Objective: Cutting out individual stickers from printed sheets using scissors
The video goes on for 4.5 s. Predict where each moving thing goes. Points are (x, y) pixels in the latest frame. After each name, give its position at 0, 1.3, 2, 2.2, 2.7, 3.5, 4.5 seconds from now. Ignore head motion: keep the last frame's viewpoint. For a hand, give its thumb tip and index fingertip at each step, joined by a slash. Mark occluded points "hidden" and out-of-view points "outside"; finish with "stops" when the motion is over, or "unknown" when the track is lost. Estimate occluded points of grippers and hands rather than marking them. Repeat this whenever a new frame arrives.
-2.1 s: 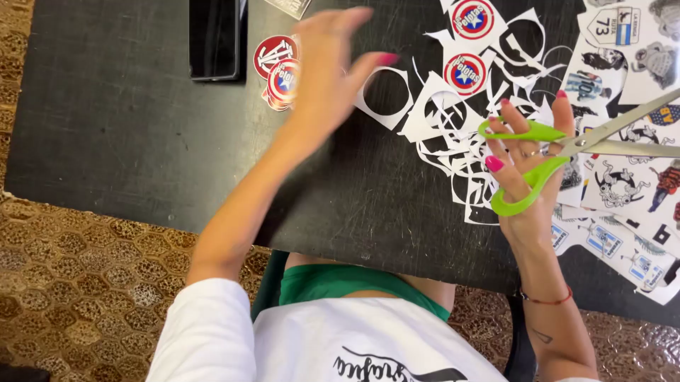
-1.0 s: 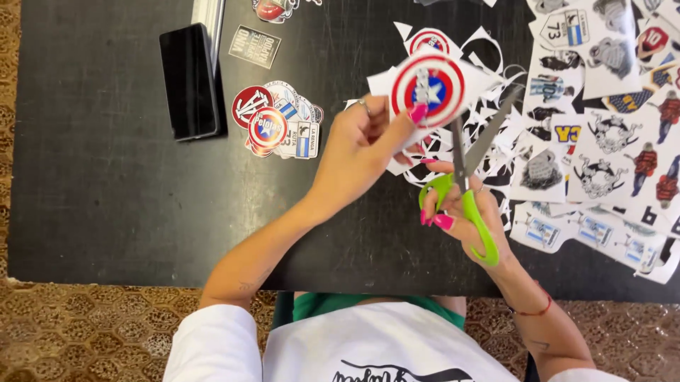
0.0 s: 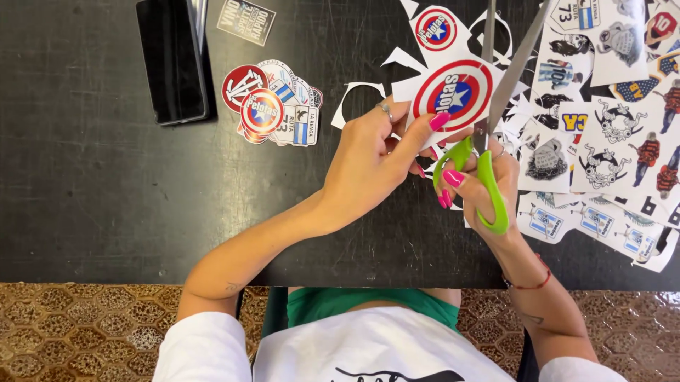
green-handled scissors: (481, 138) (481, 140) (475, 142) (475, 142) (472, 144) (467, 146) (462, 149)
round red, white and blue shield sticker: (453, 97) (454, 97) (443, 96) (440, 95) (434, 92) (421, 88) (412, 84)
left hand: (431, 120)/(437, 132) (429, 116)/(406, 139) (420, 111)/(401, 135) (421, 110)/(399, 133) (413, 104)/(392, 131) (404, 94)/(369, 124) (388, 84)/(396, 94)
right hand: (444, 172)/(449, 141) (450, 177)/(446, 151) (448, 181)/(441, 157) (448, 181)/(441, 158) (446, 182)/(438, 161) (443, 183)/(432, 164) (439, 186)/(427, 168)

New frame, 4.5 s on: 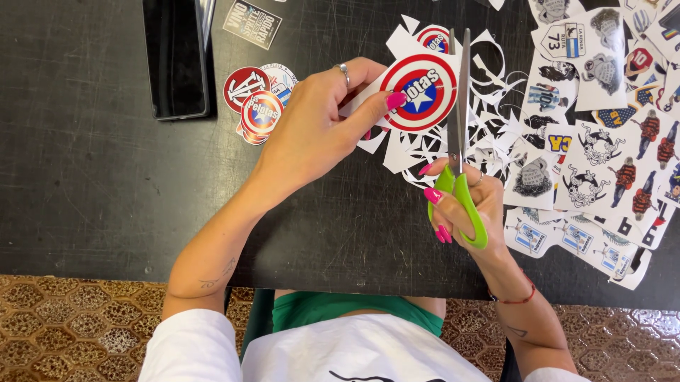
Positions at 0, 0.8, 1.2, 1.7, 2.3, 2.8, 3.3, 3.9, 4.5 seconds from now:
green-handled scissors: (457, 159) (472, 157) (465, 160) (467, 160) (463, 161) (459, 163) (457, 164) (453, 166) (447, 170)
round red, white and blue shield sticker: (419, 92) (439, 129) (432, 123) (433, 133) (427, 129) (420, 126) (417, 126) (409, 125) (399, 125)
left hand: (393, 92)/(400, 102) (417, 123)/(431, 112) (409, 117)/(424, 111) (413, 127)/(427, 116) (407, 121)/(418, 101) (397, 115)/(416, 83) (389, 115)/(412, 85) (382, 113)/(402, 75) (369, 115)/(390, 54)
right hand: (433, 193)/(423, 176) (433, 190)/(435, 175) (426, 197)/(438, 173) (431, 194)/(440, 175) (430, 196)/(436, 169) (429, 197)/(426, 174) (427, 199)/(426, 178) (427, 202)/(421, 182) (424, 203)/(418, 187)

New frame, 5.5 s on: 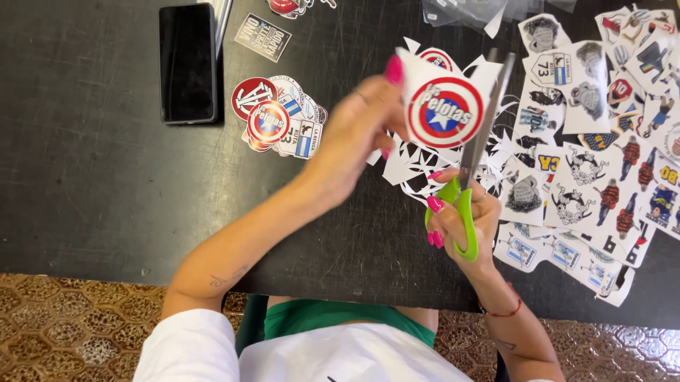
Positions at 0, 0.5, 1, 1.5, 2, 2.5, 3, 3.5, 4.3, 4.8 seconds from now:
green-handled scissors: (465, 174) (473, 171) (474, 171) (472, 173) (470, 174) (468, 175) (463, 176) (461, 178) (454, 180) (452, 180)
round red, white and blue shield sticker: (444, 112) (454, 134) (454, 134) (451, 132) (446, 128) (442, 124) (436, 122) (432, 120) (421, 116) (418, 115)
left hand: (399, 93)/(410, 101) (441, 146)/(431, 170) (436, 144)/(391, 165) (439, 141)/(417, 167) (435, 138)/(401, 162) (430, 129)/(401, 158) (422, 124)/(407, 153) (415, 122)/(403, 148) (405, 112)/(392, 141) (404, 108)/(404, 134)
right hand: (432, 200)/(433, 182) (436, 198)/(446, 180) (441, 198)/(445, 175) (440, 201)/(443, 177) (439, 201)/(440, 182) (436, 202)/(436, 183) (436, 204)/(432, 187) (433, 205)/(429, 188) (432, 210)/(426, 192) (427, 210)/(423, 195)

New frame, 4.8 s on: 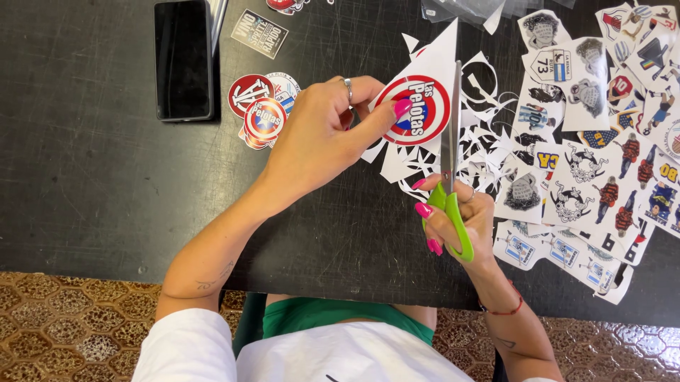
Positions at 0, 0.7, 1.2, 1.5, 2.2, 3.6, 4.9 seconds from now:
green-handled scissors: (448, 177) (457, 175) (453, 175) (451, 177) (451, 176) (445, 183) (465, 170)
round red, white and blue shield sticker: (412, 110) (425, 144) (418, 140) (416, 139) (410, 135) (404, 135) (446, 133)
left hand: (399, 103)/(399, 129) (414, 137)/(379, 161) (411, 132)/(388, 157) (407, 132)/(386, 154) (406, 119)/(367, 146) (394, 125)/(390, 133) (431, 146)/(417, 166)
right hand: (423, 207)/(419, 192) (427, 212)/(428, 185) (424, 210)/(422, 186) (424, 209)/(420, 189) (421, 207)/(420, 186) (421, 216)/(416, 195) (433, 199)/(430, 183)

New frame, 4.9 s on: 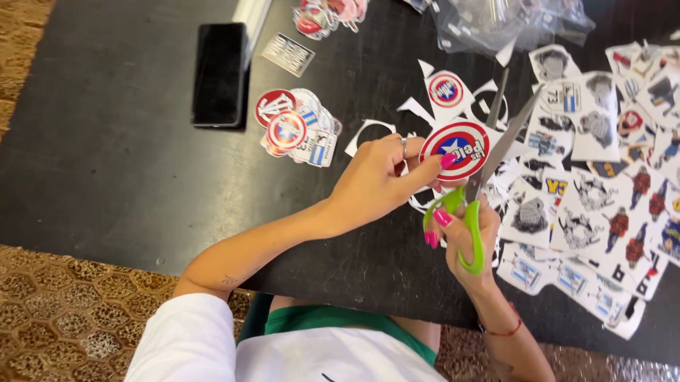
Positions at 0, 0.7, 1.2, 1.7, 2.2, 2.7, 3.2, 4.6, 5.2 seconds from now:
green-handled scissors: (473, 187) (476, 188) (473, 189) (472, 191) (468, 192) (467, 193) (464, 195) (456, 199) (458, 196)
round red, white and blue shield sticker: (455, 150) (454, 155) (449, 152) (445, 150) (441, 146) (439, 145) (435, 143) (423, 134) (430, 156)
left hand: (440, 161)/(426, 179) (436, 162)/(425, 183) (429, 159)/(416, 178) (426, 154)/(410, 172) (420, 154)/(406, 171) (420, 153)/(403, 172) (416, 149)/(402, 170) (399, 137)/(396, 151) (411, 148)/(401, 169)
right hand: (440, 213)/(439, 198) (443, 216)/(441, 192) (444, 220)/(441, 195) (443, 222)/(440, 197) (442, 222)/(435, 199) (441, 223)/(434, 201) (439, 225)/(432, 202) (430, 226)/(424, 208) (427, 224)/(422, 198)

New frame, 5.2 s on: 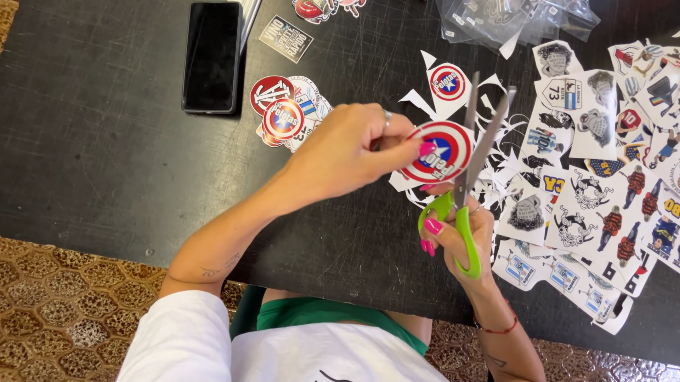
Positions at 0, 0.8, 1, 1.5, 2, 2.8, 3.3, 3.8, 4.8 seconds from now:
green-handled scissors: (460, 193) (458, 191) (457, 191) (454, 193) (453, 195) (447, 196) (446, 195) (442, 196) (445, 171)
round red, white and blue shield sticker: (436, 152) (430, 151) (430, 149) (424, 147) (422, 145) (412, 141) (410, 137) (402, 135) (329, 103)
left hand: (416, 142)/(405, 164) (413, 142)/(394, 161) (414, 142)/(396, 159) (412, 138)/(398, 152) (411, 136)/(398, 150) (405, 130)/(390, 146) (404, 125)/(393, 138) (398, 121)/(387, 139) (318, 88)/(308, 99)
right hand: (428, 220)/(423, 194) (431, 222)/(428, 198) (431, 221)/(427, 198) (428, 223)/(423, 201) (427, 224)/(422, 202) (423, 224)/(417, 204) (421, 222)/(417, 207) (419, 222)/(413, 208) (425, 197)/(419, 183)

